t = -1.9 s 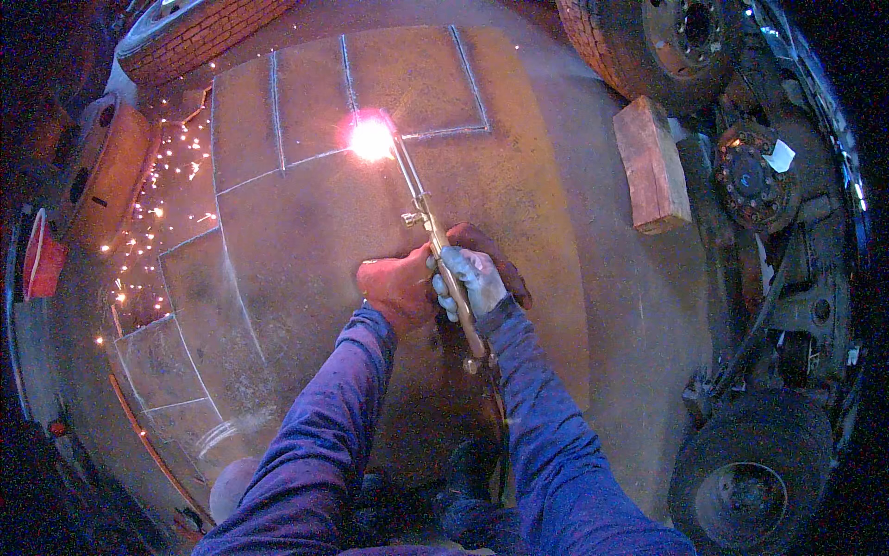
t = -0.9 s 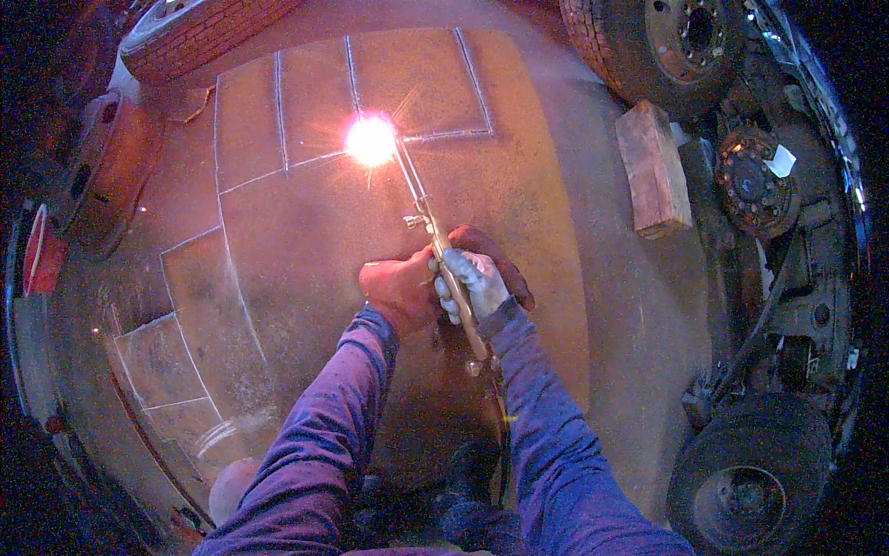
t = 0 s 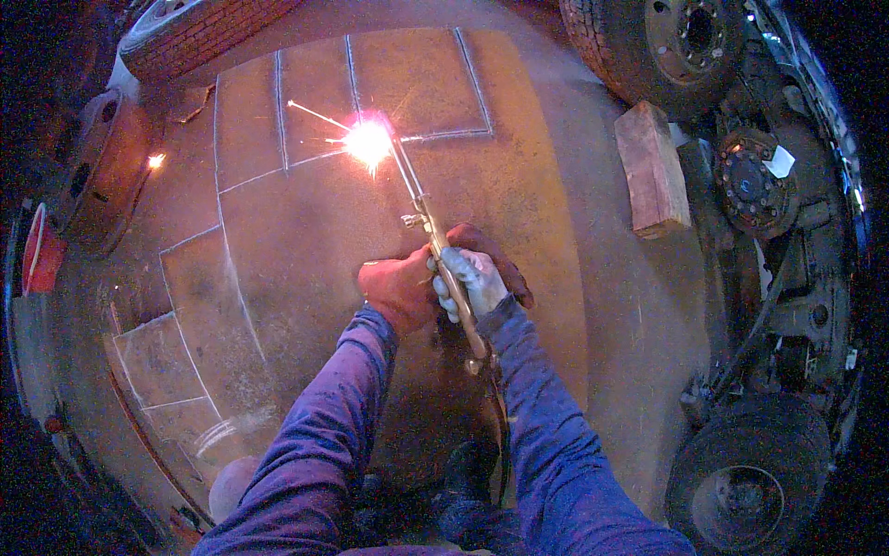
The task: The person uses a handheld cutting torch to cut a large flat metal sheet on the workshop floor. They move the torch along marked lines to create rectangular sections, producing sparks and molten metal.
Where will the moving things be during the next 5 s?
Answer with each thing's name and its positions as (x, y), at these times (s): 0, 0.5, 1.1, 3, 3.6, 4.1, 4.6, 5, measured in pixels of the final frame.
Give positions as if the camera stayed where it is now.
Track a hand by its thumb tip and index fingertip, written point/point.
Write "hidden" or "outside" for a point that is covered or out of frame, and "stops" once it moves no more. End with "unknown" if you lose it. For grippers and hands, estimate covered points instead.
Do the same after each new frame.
brass cutting torch: (435, 238) (436, 236) (435, 234) (439, 230) (438, 228) (409, 221) (436, 246) (465, 231)
left hand: (448, 245)/(448, 265) (440, 247)/(441, 261) (438, 240)/(442, 260) (444, 251)/(443, 251) (444, 276)/(444, 238) (381, 298)/(388, 266) (412, 295)/(426, 256) (441, 264)/(466, 227)
right hand: (446, 248)/(434, 267) (446, 247)/(435, 265) (448, 244)/(437, 266) (450, 241)/(438, 262) (457, 248)/(434, 262) (420, 259)/(416, 253) (449, 270)/(421, 278) (483, 286)/(470, 287)

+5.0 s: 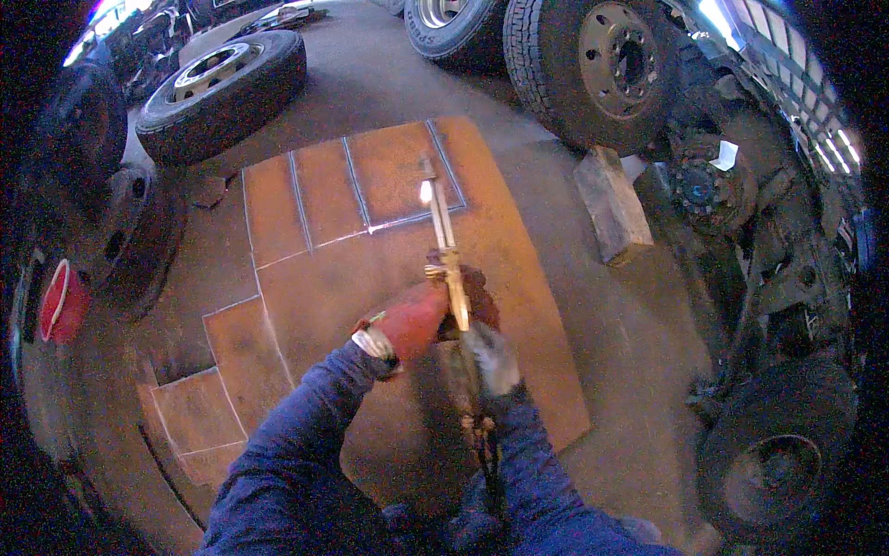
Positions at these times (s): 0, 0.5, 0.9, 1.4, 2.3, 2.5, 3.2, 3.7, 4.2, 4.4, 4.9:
brass cutting torch: (454, 285) (665, 291) (659, 302) (526, 303) (415, 306) (412, 308) (413, 307) (411, 306) (410, 306) (407, 307) (396, 309)
left hand: (440, 310)/(454, 282) (414, 143)/(413, 130) (406, 91)/(403, 76) (445, 357)/(448, 333) (413, 352)/(418, 329) (411, 347)/(417, 324) (407, 342)/(414, 322) (409, 337)/(418, 321) (405, 329)/(412, 308) (396, 325)/(392, 312) (418, 334)/(418, 331)
right hand: (473, 324)/(465, 328) (645, 339)/(631, 331) (645, 341)/(629, 337) (511, 351)/(513, 348) (409, 339)/(409, 347) (427, 331)/(408, 344) (427, 326)/(414, 347) (426, 324)/(411, 348) (425, 325)/(410, 347) (423, 326)/(407, 349) (413, 327)/(404, 350)

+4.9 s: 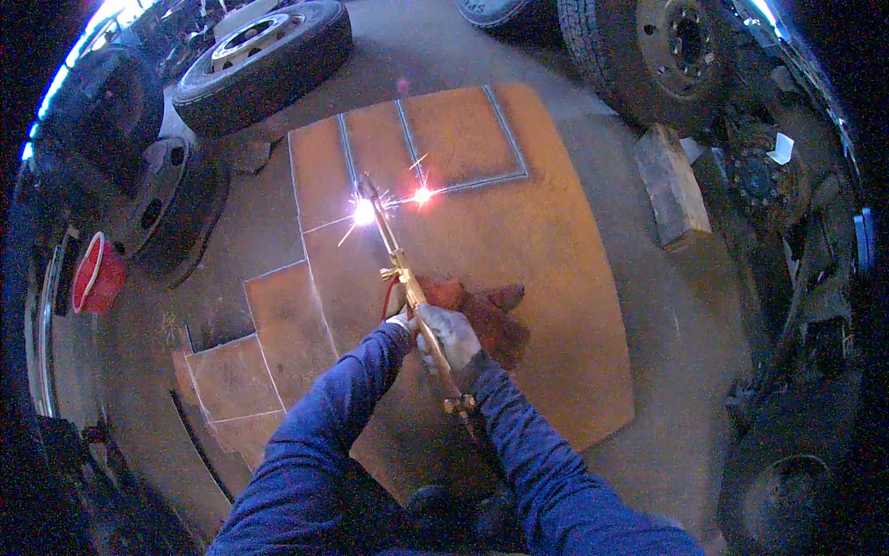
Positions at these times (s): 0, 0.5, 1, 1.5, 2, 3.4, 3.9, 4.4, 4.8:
brass cutting torch: (410, 285) (390, 292) (403, 281) (423, 275) (424, 280) hidden (433, 283) stops
left hand: (437, 309)/(437, 305) (413, 313)/(416, 306) (409, 313)/(409, 303) (424, 320)/(423, 312) (426, 322)/(436, 323) (440, 321)/(450, 321) (437, 316)/(453, 317) stops
right hand: (425, 304)/(416, 326) (403, 308)/(390, 333) (414, 304)/(401, 324) (436, 292)/(421, 313) (435, 298)/(422, 318) unknown

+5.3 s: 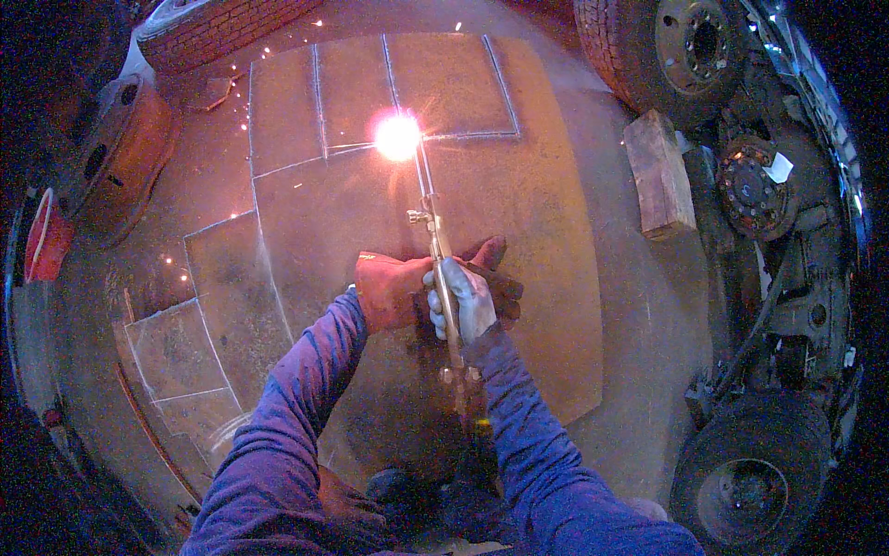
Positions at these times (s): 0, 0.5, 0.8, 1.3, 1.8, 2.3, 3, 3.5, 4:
left hand: (443, 265)/(448, 279) (443, 267)/(434, 283) (439, 269)/(432, 282) (438, 276)/(447, 280) (437, 269)/(447, 282) (435, 268)/(445, 282) (437, 283)/(453, 277) (428, 294)/(446, 278) (432, 276)/(455, 274)

